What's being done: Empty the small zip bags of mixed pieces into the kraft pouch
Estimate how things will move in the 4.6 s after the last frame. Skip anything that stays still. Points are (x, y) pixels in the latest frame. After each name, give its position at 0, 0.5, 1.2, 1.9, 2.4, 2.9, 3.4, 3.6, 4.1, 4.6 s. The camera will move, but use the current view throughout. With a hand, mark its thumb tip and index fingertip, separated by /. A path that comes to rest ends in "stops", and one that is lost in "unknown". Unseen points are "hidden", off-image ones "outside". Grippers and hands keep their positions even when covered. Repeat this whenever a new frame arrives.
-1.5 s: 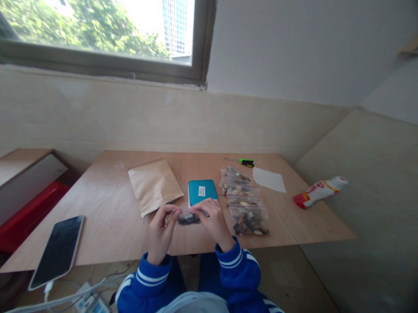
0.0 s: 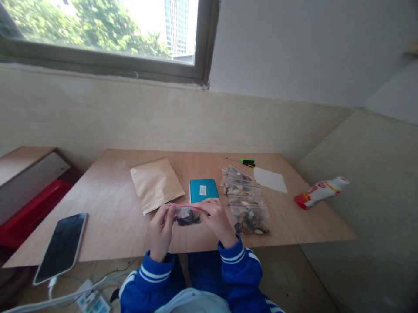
small clear zip bag of mixed pieces: (187, 217) (184, 218) (180, 221) (217, 222) (249, 222) (251, 221) (247, 212) stops
left hand: (174, 208)/(178, 211) (169, 208)/(172, 213) (156, 207)/(164, 214) (187, 213)/(194, 212) (186, 216)/(191, 217) (184, 218)/(190, 219) (180, 236)/(186, 238) (178, 243)/(185, 246) (170, 227)/(176, 225) (155, 210)/(155, 201)
right hand: (195, 207)/(190, 209) (194, 209)/(191, 212) (196, 212)/(192, 213) (234, 205)/(230, 208) (266, 214)/(265, 213) (243, 221)/(246, 213) (239, 211)/(240, 204) (240, 211)/(242, 203) (238, 217)/(244, 207) (238, 217)/(244, 207)

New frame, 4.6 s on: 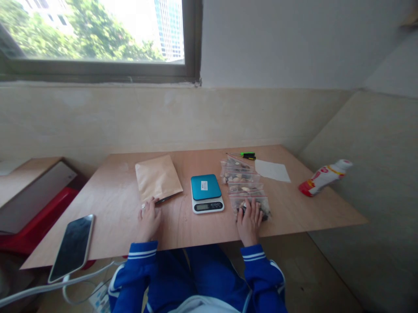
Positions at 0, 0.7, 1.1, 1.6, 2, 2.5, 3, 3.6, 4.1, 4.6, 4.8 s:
small clear zip bag of mixed pieces: (250, 203) (250, 203) (250, 203) (250, 203) (250, 203) (249, 203) (246, 201) (196, 225) (180, 221) (177, 215) (172, 217)
left hand: (158, 209)/(159, 200) (221, 262)/(226, 269) (234, 280)/(238, 287) (217, 249)/(222, 252) (224, 251)/(228, 262) (235, 262)/(244, 273) (223, 239)/(231, 242) (180, 215)/(191, 223) (173, 217)/(178, 216) (183, 220)/(186, 229) (184, 222)/(183, 232)
right hand: (241, 210)/(247, 200) (241, 210)/(246, 200) (242, 211)/(247, 200) (249, 210)/(244, 202) (246, 200)/(242, 197) (250, 203)/(246, 198) (259, 198)/(257, 193) (198, 221)/(189, 219) (189, 220)/(178, 216) (186, 222)/(185, 224) (187, 220)/(186, 223)

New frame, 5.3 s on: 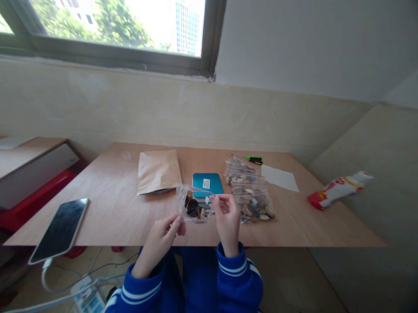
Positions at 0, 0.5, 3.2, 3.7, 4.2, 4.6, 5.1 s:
small clear zip bag of mixed pieces: (195, 204) (185, 209) (172, 214) stops
kraft paper pouch: (159, 172) (159, 172) (159, 172) (159, 172) (159, 172) (160, 171) (170, 164)
dark dried pieces: hidden hidden (186, 209) (221, 199) (233, 198) stops
left hand: (183, 216)/(183, 234) (169, 207)/(184, 206) (160, 204)/(167, 208) (156, 208)/(152, 208) (150, 193)/(151, 182) (147, 194)/(153, 183) (162, 178)/(162, 176)
right hand: (216, 196)/(217, 199) (208, 198)/(208, 201) (189, 202)/(189, 199) (230, 194)/(230, 192) (242, 194)/(241, 193) stops

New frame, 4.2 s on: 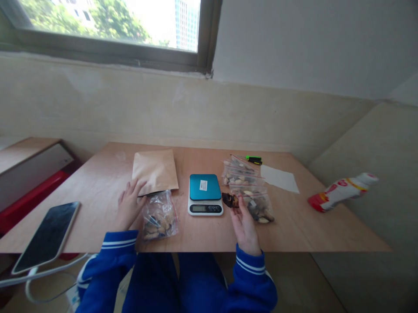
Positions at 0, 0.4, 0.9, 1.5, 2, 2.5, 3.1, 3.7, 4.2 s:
small clear zip bag of mixed pieces: (160, 217) (160, 217) (160, 217) (160, 217) (160, 217) (160, 217) (160, 217) (165, 216) (183, 210)
kraft paper pouch: (155, 172) (155, 172) (163, 167) (167, 174) (175, 173) (170, 176) (170, 178) (168, 174) (164, 175)
dark dried pieces: (231, 201) (236, 202) (233, 200) (235, 199) (175, 181) (180, 189) hidden hidden hidden
left hand: (145, 195)/(146, 183) (142, 196)/(148, 184) (156, 180)/(156, 178) (162, 184)/(160, 184) (165, 185)/(163, 186) (165, 185)/(164, 183) (163, 184)/(162, 183) (167, 186)/(167, 184) (166, 196)/(166, 193)
right hand: (240, 197)/(239, 196) (245, 198)/(244, 196) (242, 197)/(241, 195) (245, 197)/(244, 194) (190, 179)/(190, 177) (173, 191)/(174, 179) (199, 196)/(189, 191) (171, 218)/(170, 218) (197, 206)/(195, 205)

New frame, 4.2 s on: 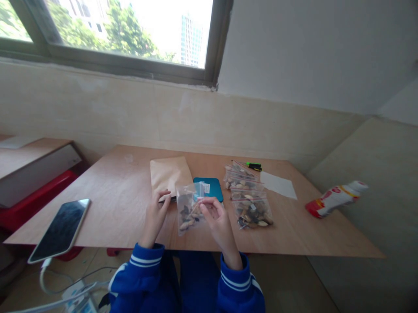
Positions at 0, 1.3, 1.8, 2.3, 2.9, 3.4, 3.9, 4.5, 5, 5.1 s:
small clear zip bag of mixed pieces: (189, 208) (183, 207) (182, 210) (171, 219) stops
kraft paper pouch: (171, 177) (172, 178) (172, 178) (172, 178) (172, 178) (172, 175) (175, 168) (170, 171) stops
handful of brown dried pieces: hidden hidden (188, 215) (194, 212) (201, 209) (209, 209) (215, 204) (175, 154) hidden hidden
left hand: (172, 196)/(171, 194) (174, 210)/(176, 205) (175, 212)/(175, 206) (162, 219)/(160, 219) (163, 221)/(155, 217) (156, 198)/(160, 189) (152, 165)/(154, 163) (154, 165)/(157, 162) (154, 158)/(156, 157) (154, 158)/(155, 156)
right hand: (202, 205)/(200, 204) (186, 211)/(185, 203) (189, 210)/(187, 203) (196, 206)/(194, 201) (207, 203)/(204, 200) (213, 202)/(210, 199) (218, 199)/(216, 195) (174, 155)/(166, 155) (175, 153)/(171, 151) (173, 154)/(170, 152)

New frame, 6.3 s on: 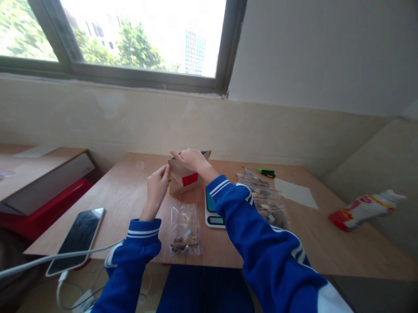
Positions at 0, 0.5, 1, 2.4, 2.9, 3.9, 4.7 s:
small clear zip bag of mixed pieces: (185, 230) (185, 230) (185, 230) (196, 214) (191, 220) (186, 224) (156, 223)
kraft paper pouch: (185, 176) (191, 174) (194, 175) stops
handful of mixed dried pieces: (184, 243) (184, 243) (184, 243) (190, 227) (186, 230) (196, 223) (212, 159)
left hand: (171, 166)/(175, 168) (176, 174)/(173, 163) (178, 184)/(171, 172) (184, 217)/(188, 216) (179, 218)/(182, 216) (178, 216)/(179, 216) (146, 220)/(153, 217)
right hand: (171, 155)/(179, 158) (189, 145)/(189, 153) (206, 207)/(204, 206) (186, 230)/(184, 218) (183, 236)/(178, 222) (197, 224)/(195, 215) (215, 160)/(214, 150)

